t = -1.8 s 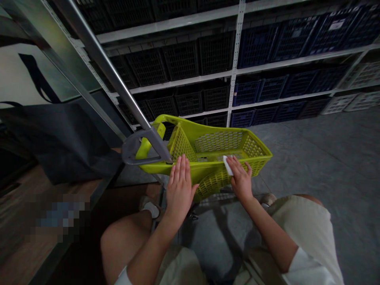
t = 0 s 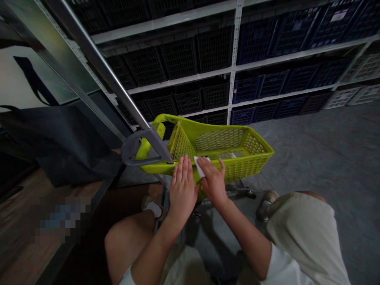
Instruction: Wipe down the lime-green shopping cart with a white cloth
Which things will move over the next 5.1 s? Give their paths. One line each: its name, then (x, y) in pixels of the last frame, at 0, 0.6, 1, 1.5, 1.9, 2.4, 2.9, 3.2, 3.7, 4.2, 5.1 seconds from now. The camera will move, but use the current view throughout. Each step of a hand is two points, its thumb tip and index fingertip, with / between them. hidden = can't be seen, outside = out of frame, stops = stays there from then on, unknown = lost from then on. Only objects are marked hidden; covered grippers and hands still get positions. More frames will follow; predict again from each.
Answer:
white cloth: (200, 166) (230, 162) (195, 168) (226, 162) (199, 167) (213, 164) (220, 164) (211, 164) (227, 163) (192, 167) (195, 167)
right hand: (210, 174)/(199, 160) (236, 171)/(226, 156) (203, 173)/(191, 160) (230, 170)/(222, 157) (209, 174)/(197, 160) (218, 170)/(209, 158) (229, 172)/(218, 158) (218, 171)/(208, 158) (235, 172)/(224, 156) (201, 175)/(189, 160) (205, 175)/(192, 161)

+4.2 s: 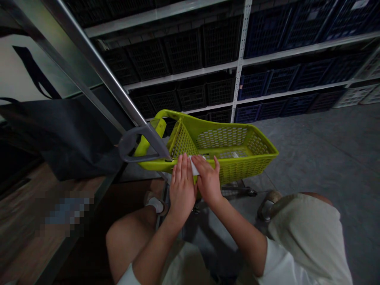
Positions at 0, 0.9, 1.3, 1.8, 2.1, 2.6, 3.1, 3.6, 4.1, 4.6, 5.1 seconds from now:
white cloth: (195, 165) (198, 165) (230, 162) (213, 164) (224, 161) (220, 163) (191, 164) (224, 162) (226, 162) (188, 164) (219, 163)
left hand: (195, 177)/(191, 156) (196, 178)/(189, 157) (199, 177)/(189, 157) (194, 178)/(189, 157) (187, 177)/(190, 156) (187, 177)/(187, 156) (187, 177)/(186, 157) (189, 179)/(186, 156) (187, 178)/(183, 156) stops
right hand: (203, 174)/(191, 158) (207, 174)/(194, 159) (234, 171)/(226, 156) (223, 174)/(211, 158) (227, 168)/(219, 155) (229, 172)/(218, 157) (201, 172)/(188, 158) (227, 170)/(218, 155) (234, 172)/(223, 156) (198, 171)/(185, 158) (224, 170)/(215, 156)

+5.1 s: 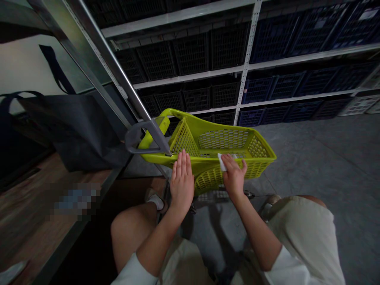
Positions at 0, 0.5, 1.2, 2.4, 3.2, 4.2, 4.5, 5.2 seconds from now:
white cloth: (223, 162) (221, 162) (227, 162) (248, 168) (231, 164) (237, 167) (236, 165) (229, 165)
lime-green shopping cart: (205, 148) (204, 146) (202, 146) (196, 147) stops
left hand: (191, 173)/(188, 154) (191, 173)/(187, 153) (190, 171)/(186, 151) (214, 175)/(217, 156) (214, 176)/(218, 157) (220, 172)/(217, 157) stops
right hand: (227, 169)/(218, 156) (230, 171)/(219, 157) (236, 171)/(225, 156) (254, 178)/(245, 162) (238, 172)/(230, 159) (246, 177)/(236, 162) (240, 172)/(233, 160) (236, 172)/(228, 160)

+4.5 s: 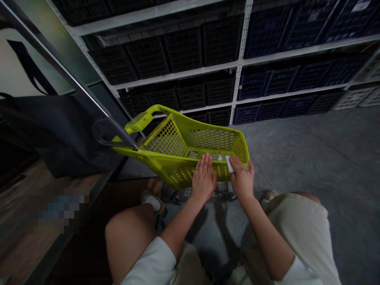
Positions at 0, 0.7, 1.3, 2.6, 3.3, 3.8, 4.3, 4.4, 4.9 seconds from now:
white cloth: (230, 165) (222, 165) (237, 166) (241, 166) (240, 166) (240, 168) (217, 166) (228, 167) (214, 166)
right hand: (234, 171)/(227, 159) (229, 172)/(222, 159) (241, 175)/(233, 160) (245, 174)/(237, 160) (244, 174)/(237, 160) (246, 176)/(238, 161) (224, 174)/(214, 160) (236, 176)/(227, 161) (221, 172)/(211, 160)

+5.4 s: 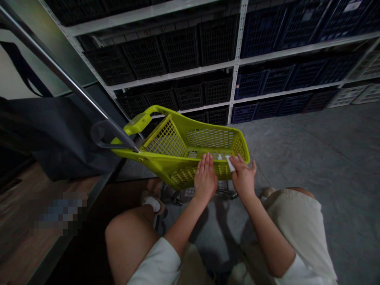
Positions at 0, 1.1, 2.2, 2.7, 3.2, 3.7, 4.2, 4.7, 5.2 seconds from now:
white cloth: (230, 164) (241, 165) (216, 164) (224, 162) (242, 164) (237, 164) (218, 165) (219, 163) (245, 165)
right hand: (235, 171)/(227, 159) (246, 173)/(238, 159) (224, 170)/(213, 158) (231, 171)/(223, 158) (246, 173)/(240, 159) (242, 174)/(235, 159) (226, 174)/(216, 159) (226, 171)/(218, 158) (248, 174)/(241, 159)

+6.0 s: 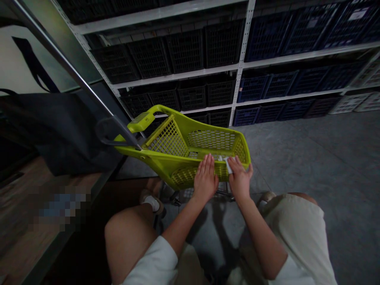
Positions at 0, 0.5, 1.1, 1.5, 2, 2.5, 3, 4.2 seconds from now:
white cloth: (229, 165) (247, 167) (246, 168) (217, 165) (232, 166) (245, 167) (219, 166) (219, 165)
right hand: (233, 174)/(226, 160) (251, 176)/(245, 161) (250, 177)/(243, 162) (223, 173)/(213, 159) (235, 173)/(229, 160) (251, 178)/(243, 161) (228, 176)/(219, 160) (226, 172)/(218, 160)

